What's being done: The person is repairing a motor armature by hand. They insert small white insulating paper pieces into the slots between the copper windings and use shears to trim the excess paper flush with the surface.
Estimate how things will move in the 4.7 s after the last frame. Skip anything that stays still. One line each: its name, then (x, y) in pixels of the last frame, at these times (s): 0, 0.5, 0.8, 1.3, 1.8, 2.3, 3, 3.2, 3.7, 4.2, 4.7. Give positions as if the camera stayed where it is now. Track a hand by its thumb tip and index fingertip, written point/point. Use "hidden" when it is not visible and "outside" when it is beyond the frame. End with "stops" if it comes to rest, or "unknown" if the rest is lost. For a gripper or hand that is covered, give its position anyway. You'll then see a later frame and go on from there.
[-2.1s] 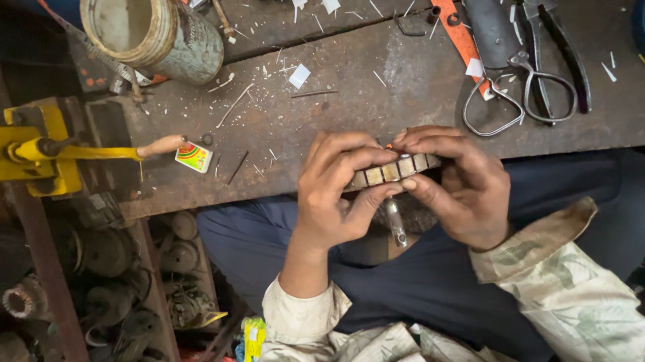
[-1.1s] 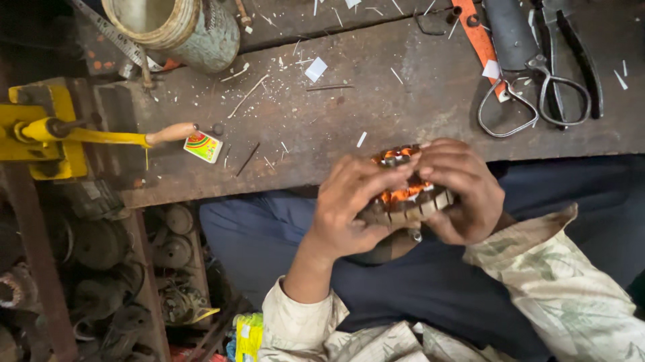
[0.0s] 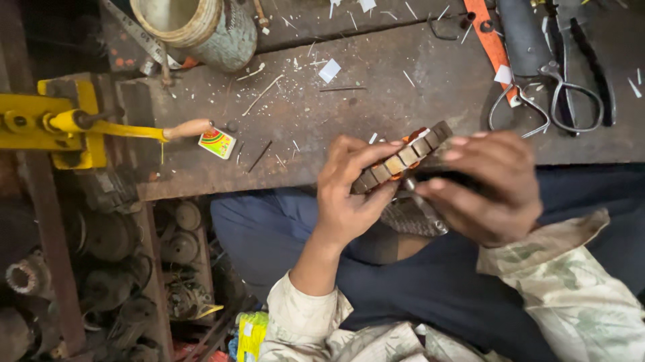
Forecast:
motor armature with copper windings and steel shaft: (403, 161) (392, 158) (377, 122) (378, 137) (382, 132) (415, 129) (417, 120) (413, 120) (416, 112) (412, 116) (411, 116)
left hand: (394, 180)/(393, 146) (384, 177)/(380, 146) (376, 131)/(355, 104) (373, 156)/(354, 128) (387, 176)/(345, 92) (422, 167)/(397, 87) (407, 138)/(416, 86) (408, 132)/(418, 92) (411, 126)/(375, 110) (403, 125)/(393, 122) (389, 127)/(387, 120)
right hand: (413, 191)/(431, 173) (407, 177)/(403, 167) (490, 132)/(501, 109) (427, 147)/(448, 125) (474, 141)/(486, 92) (458, 140)/(469, 118) (421, 129)/(439, 126) (427, 123)/(438, 124) (446, 140)/(430, 125) (436, 139)/(422, 131) (432, 138)/(421, 135)

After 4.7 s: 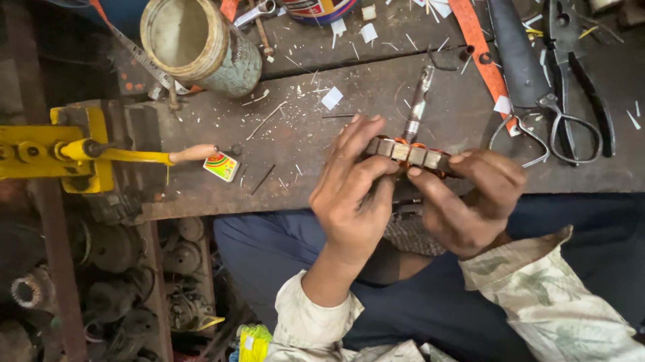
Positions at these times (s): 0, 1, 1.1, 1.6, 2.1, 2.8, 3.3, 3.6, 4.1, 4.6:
motor armature with copper windings and steel shaft: (408, 156) (399, 142) (398, 145) (407, 148) stops
large metal shears: (534, 99) (534, 99) (534, 99) (513, 104) (619, 62) outside outside outside (637, 38) outside
left hand: (387, 168)/(386, 163) (383, 141)/(382, 132) (384, 141)/(378, 134) (408, 213)/(399, 213) (488, 143)/(497, 104) (496, 117)/(492, 105) (495, 109)/(489, 103) (508, 124)/(515, 100) (523, 127)/(511, 113) (527, 125)/(524, 97)
right hand: (429, 177)/(418, 175) (420, 139)/(411, 125) (421, 148)/(415, 129) (506, 158)/(547, 117) (610, 140)/outside (626, 136)/outside (634, 147)/outside (622, 153)/outside (621, 147)/outside outside

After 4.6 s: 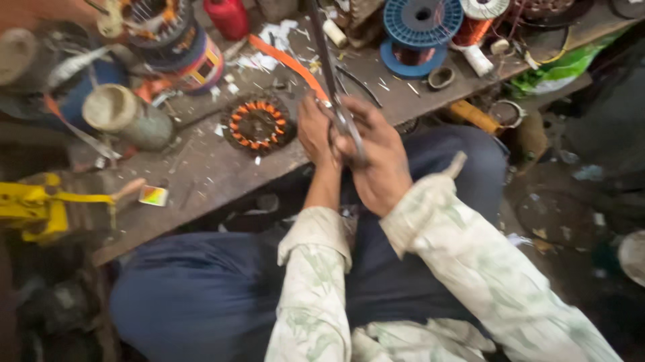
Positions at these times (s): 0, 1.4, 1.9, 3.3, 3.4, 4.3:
large metal shears: (333, 90) (368, 90) (355, 145) (349, 201) (355, 195) (318, 83)
small white insulating paper piece: hidden hidden (282, 137) (276, 139) (275, 140) (184, 126)
left hand: (326, 105)/(317, 92) (292, 145)/(286, 138) (272, 150)/(271, 141) (273, 148)/(269, 138) (273, 148)/(269, 138) (178, 126)/(172, 110)
right hand: (346, 143)/(346, 106) (369, 118)/(388, 81) (358, 170)/(344, 153) (343, 236)/(333, 212) (341, 227)/(338, 200) (341, 107)/(335, 83)

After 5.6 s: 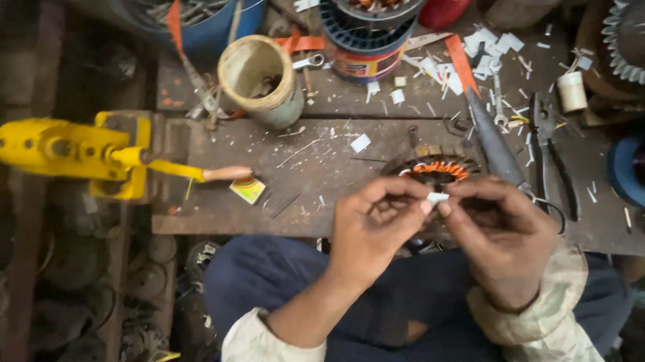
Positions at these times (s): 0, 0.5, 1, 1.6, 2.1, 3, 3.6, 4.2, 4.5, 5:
motor armature with copper windings and steel shaft: (433, 171) (433, 171) (433, 171) (433, 171) (433, 171) (433, 171) (433, 171) (426, 184) (433, 188) (440, 202)
small white insulating paper piece: (437, 198) (433, 225) (439, 227) (447, 230) (440, 235) (431, 225) (430, 230) (484, 169) (501, 158) (497, 157)
left hand: (423, 207)/(423, 191) (421, 224)/(424, 219) (418, 218)/(417, 216) (440, 233)/(429, 214) (432, 234)/(434, 222) (424, 232)/(422, 216) (423, 230)/(421, 222) (427, 195)/(402, 155) (425, 202)/(413, 175) (448, 217)/(432, 190)
right hand: (450, 209)/(459, 189) (438, 242)/(445, 229) (440, 231)/(443, 218) (449, 232)/(455, 218) (443, 246)/(454, 234) (441, 230)/(447, 217) (436, 234)/(443, 219) (495, 170)/(491, 169) (507, 161)/(501, 160) (507, 162)/(501, 162)

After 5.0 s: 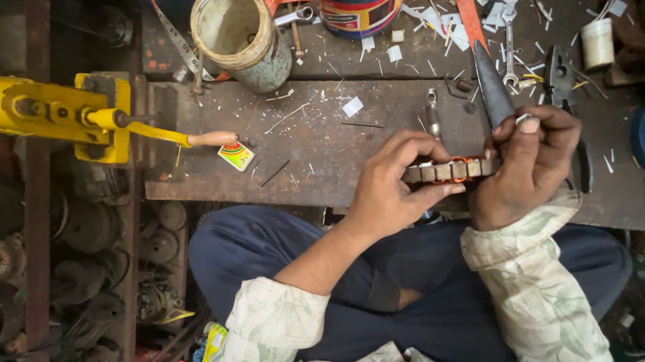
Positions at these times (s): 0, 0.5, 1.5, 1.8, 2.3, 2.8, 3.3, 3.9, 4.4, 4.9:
motor armature with copper windings and steel shaft: (448, 171) (451, 171) (430, 166) (434, 168) (444, 163) (442, 165) (438, 165) (439, 165) (429, 158) (431, 161)
small white insulating paper piece: (523, 119) (523, 119) (452, 179) (448, 180) (475, 188) (453, 176) (449, 176) (441, 170) (434, 165) (436, 170)
left hand: (455, 189)/(439, 159) (456, 186)/(443, 157) (428, 178)/(408, 134) (423, 186)/(431, 177) (424, 180)/(436, 173) (432, 183)/(441, 176) (436, 186)/(437, 179) (434, 185)/(436, 177) (431, 173)/(398, 140) (430, 176)/(404, 154)
right hand: (534, 125)/(527, 124) (532, 124)/(525, 126) (462, 185)/(465, 182) (453, 193)/(455, 187) (479, 192)/(486, 192) (464, 189)/(462, 181) (458, 188)/(461, 180) (463, 182)/(456, 175) (453, 170)/(470, 136) (446, 176)/(470, 149)

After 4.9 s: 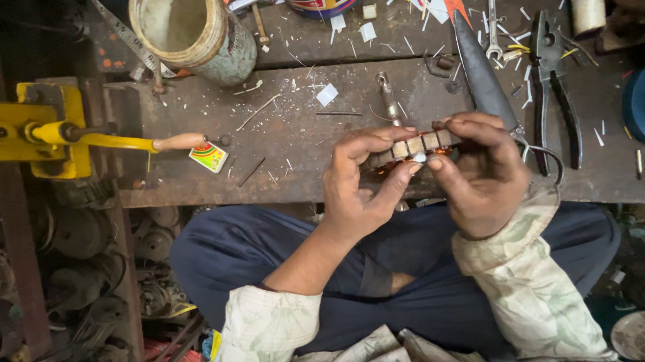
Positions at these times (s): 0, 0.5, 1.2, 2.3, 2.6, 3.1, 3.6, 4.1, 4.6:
motor armature with copper windings and steel shaft: (413, 149) (416, 159) (424, 165) (412, 197) (409, 189) (389, 153) (393, 160) (372, 161) (388, 161)
left hand: (413, 164)/(383, 143) (419, 170)/(392, 149) (420, 183)/(423, 148) (407, 223)/(417, 188) (403, 212)/(412, 177) (390, 173)/(381, 121) (389, 179)/(400, 140) (384, 187)/(370, 137) (397, 174)/(379, 140)
right hand: (431, 162)/(456, 131) (430, 166)/(459, 146) (433, 172)/(475, 152) (423, 202)/(439, 177) (422, 200)/(439, 170) (428, 157)/(440, 122) (406, 165)/(426, 160) (487, 121)/(506, 102) (427, 160)/(420, 139)

